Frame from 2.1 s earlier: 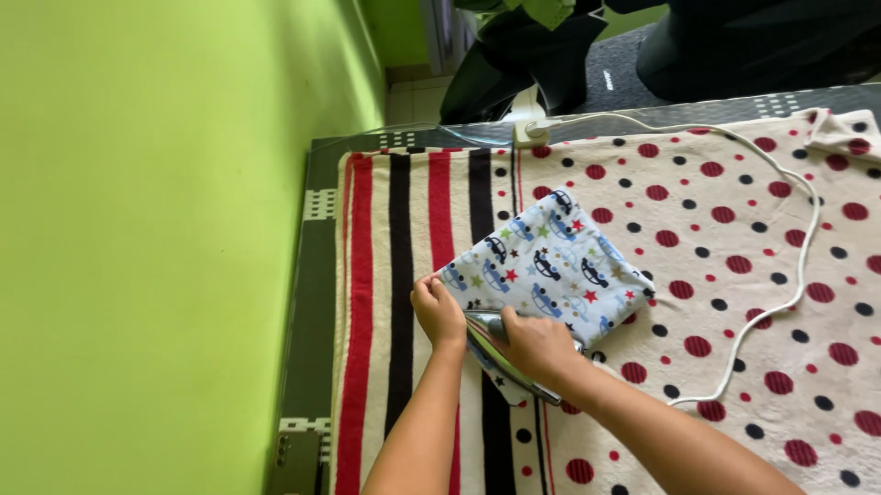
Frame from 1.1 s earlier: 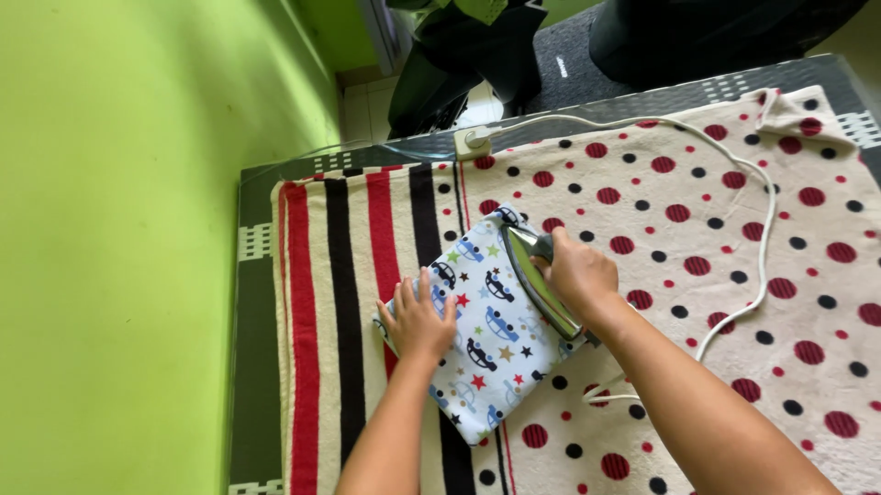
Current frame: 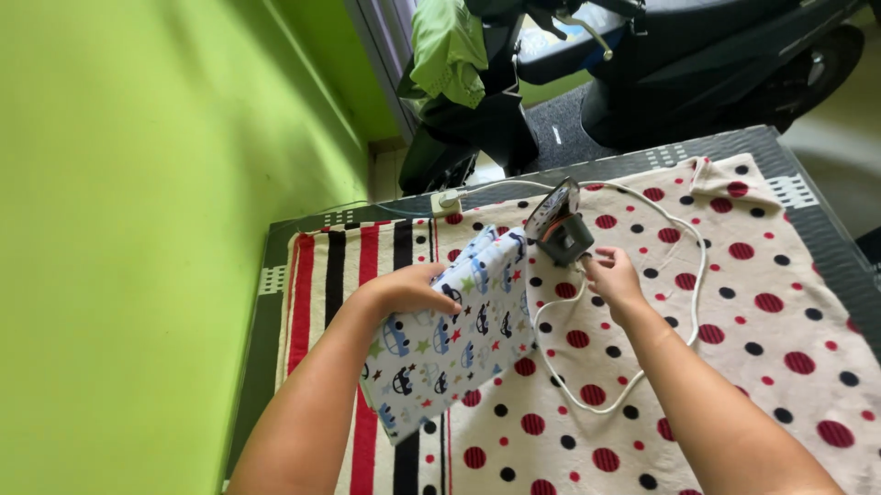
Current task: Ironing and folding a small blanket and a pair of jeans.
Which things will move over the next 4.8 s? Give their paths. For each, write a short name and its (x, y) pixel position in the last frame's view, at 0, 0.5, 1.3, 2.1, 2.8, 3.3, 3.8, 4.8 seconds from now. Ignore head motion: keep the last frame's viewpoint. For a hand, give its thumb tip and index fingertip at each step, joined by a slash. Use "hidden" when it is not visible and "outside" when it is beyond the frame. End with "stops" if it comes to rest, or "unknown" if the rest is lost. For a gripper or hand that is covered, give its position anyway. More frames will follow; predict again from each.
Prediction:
small white car-print blanket: (447, 333) (496, 455) outside outside outside outside outside outside
clothes iron with white cord: (559, 224) (578, 227) stops
left hand: (459, 311)/(456, 290) (502, 306)/(482, 258) outside outside outside outside outside outside
right hand: (583, 257)/(596, 249) (614, 316)/(611, 310) outside outside outside outside outside outside

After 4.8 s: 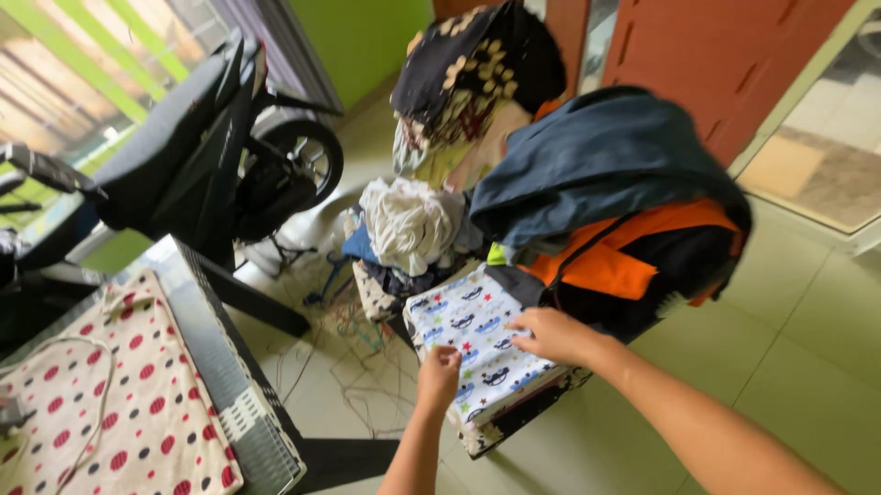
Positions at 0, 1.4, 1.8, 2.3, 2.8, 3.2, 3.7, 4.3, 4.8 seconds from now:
dark blue jeans: (606, 165) (593, 60) outside (632, 131) (194, 367) outside outside outside outside
left hand: (459, 354)/(453, 353) (535, 192)/(484, 177) (636, 127)/(593, 105) (346, 100)/(368, 108) outside outside outside outside outside
right hand: (515, 340)/(515, 326) outside unknown

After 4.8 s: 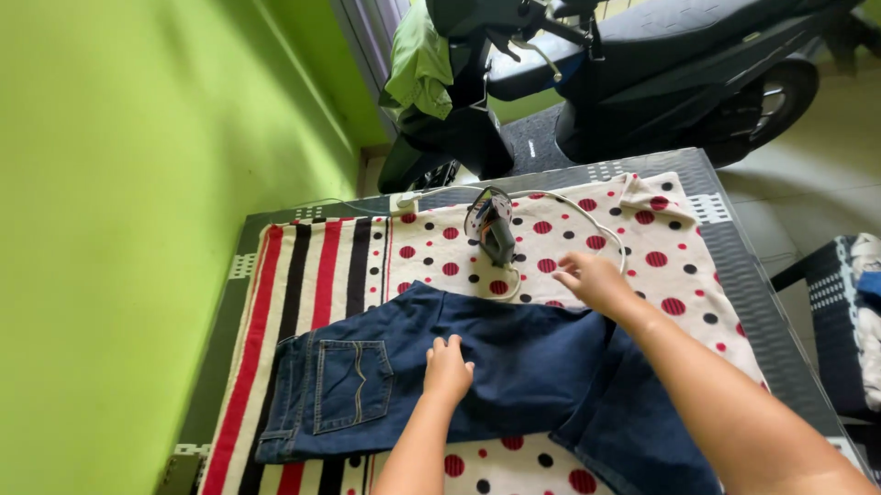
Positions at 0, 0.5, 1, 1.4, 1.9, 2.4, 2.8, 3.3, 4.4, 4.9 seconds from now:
clothes iron with white cord: (491, 227) (487, 215) (602, 191) outside (614, 202) (612, 222) stops
dark blue jeans: (475, 368) (484, 356) (484, 356) (484, 356) (484, 356) (484, 356) (484, 356) (453, 354) (414, 307) (436, 312)
left hand: (472, 365)/(458, 339) (473, 372)/(447, 333) (474, 368)/(453, 328) (508, 328)/(495, 312) (510, 351)/(498, 336) (524, 382)/(507, 349) (449, 352)/(445, 348) (304, 388)/(278, 386) (337, 322)/(324, 318) (454, 372)/(459, 372)
right hand: (554, 276)/(561, 266) (491, 244)/(499, 235) (614, 210)/(610, 208) outside (637, 221)/(638, 208) (625, 244)/(629, 236) (569, 261)/(569, 260) (427, 297)/(432, 288) (443, 309)/(442, 298) (550, 378)/(563, 354)

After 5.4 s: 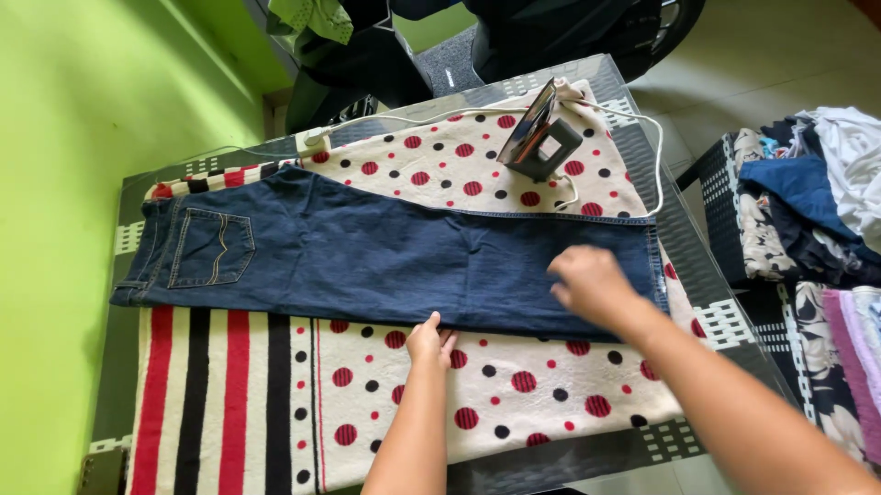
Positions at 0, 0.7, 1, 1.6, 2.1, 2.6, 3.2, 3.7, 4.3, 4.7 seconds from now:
clothes iron with white cord: (541, 135) (541, 135) (541, 135) (541, 135) (541, 135) (541, 135) (532, 119) (488, 279) (488, 284) (464, 261)
dark blue jeans: (385, 257) (385, 261) (381, 268) (390, 276) (380, 270) stops
left hand: (436, 312)/(438, 313) (417, 318)/(416, 322) (437, 327)/(441, 331) (462, 338)/(471, 344) (520, 302)/(511, 295) (529, 315)/(513, 271) (523, 302)/(505, 257) (433, 287)/(413, 261) (430, 303)/(410, 268) (431, 308)/(410, 271)
right hand: (554, 292)/(554, 274) (535, 345)/(519, 325) (511, 274)/(511, 257) (558, 259)/(576, 248) (586, 272)/(612, 256) (537, 286)/(527, 255) (541, 134)/(552, 128) (474, 278)/(490, 264) (480, 273)/(504, 266) (450, 251)/(470, 238)

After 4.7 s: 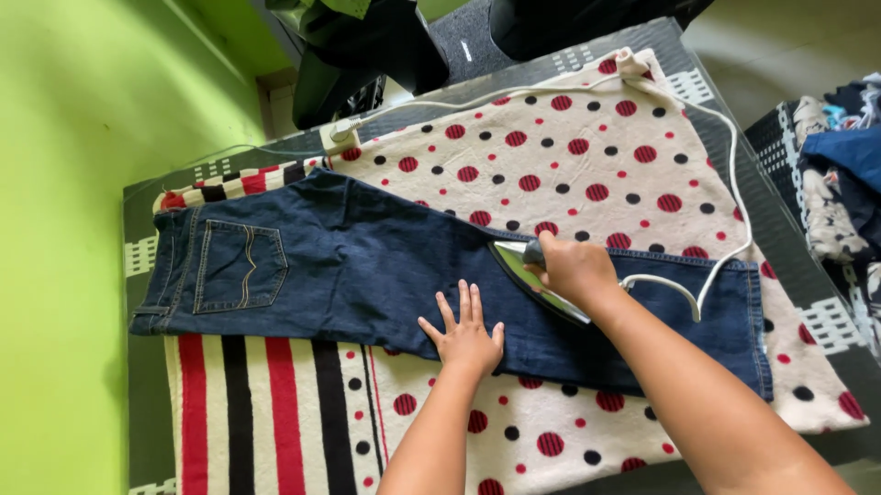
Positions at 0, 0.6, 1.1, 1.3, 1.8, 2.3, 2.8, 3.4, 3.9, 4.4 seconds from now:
clothes iron with white cord: (542, 278) (575, 367) (607, 325) (641, 309) (580, 286) (596, 296) (571, 279) (716, 313) (588, 339) (417, 280)
left hand: (499, 329)/(470, 288) (441, 356)/(409, 350) (526, 327)/(508, 311) (572, 337)/(541, 300) (565, 340)/(531, 303) (555, 349)/(523, 304) (554, 349)/(522, 301) (554, 355)/(521, 309) (434, 358)/(411, 355) (316, 314)/(325, 312)
right hand: (525, 267)/(549, 252) (560, 373)/(568, 346) (582, 312)/(605, 295) (615, 295)/(643, 280) (564, 278)/(577, 259) (580, 298)/(593, 266) (536, 263)/(563, 249) (679, 301)/(708, 285) (556, 337)/(579, 312) (401, 269)/(424, 253)

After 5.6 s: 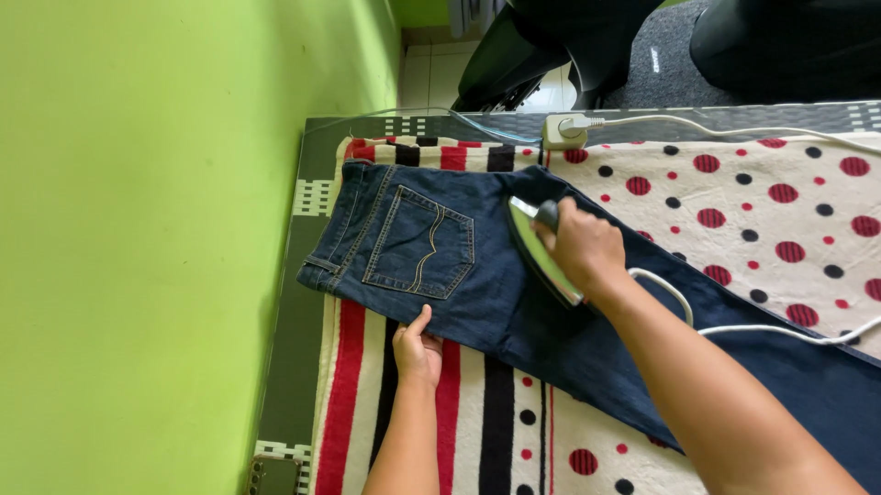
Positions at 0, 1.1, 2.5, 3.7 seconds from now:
clothes iron with white cord: (548, 247) (470, 324) (536, 225) (721, 447)
left hand: (427, 308)/(426, 300) (350, 284)/(336, 289) (522, 284)/(494, 244) (568, 350)/(537, 323)
right hand: (532, 224)/(565, 220) (451, 339)/(465, 316) (523, 212)/(549, 193) (699, 446)/(718, 427)

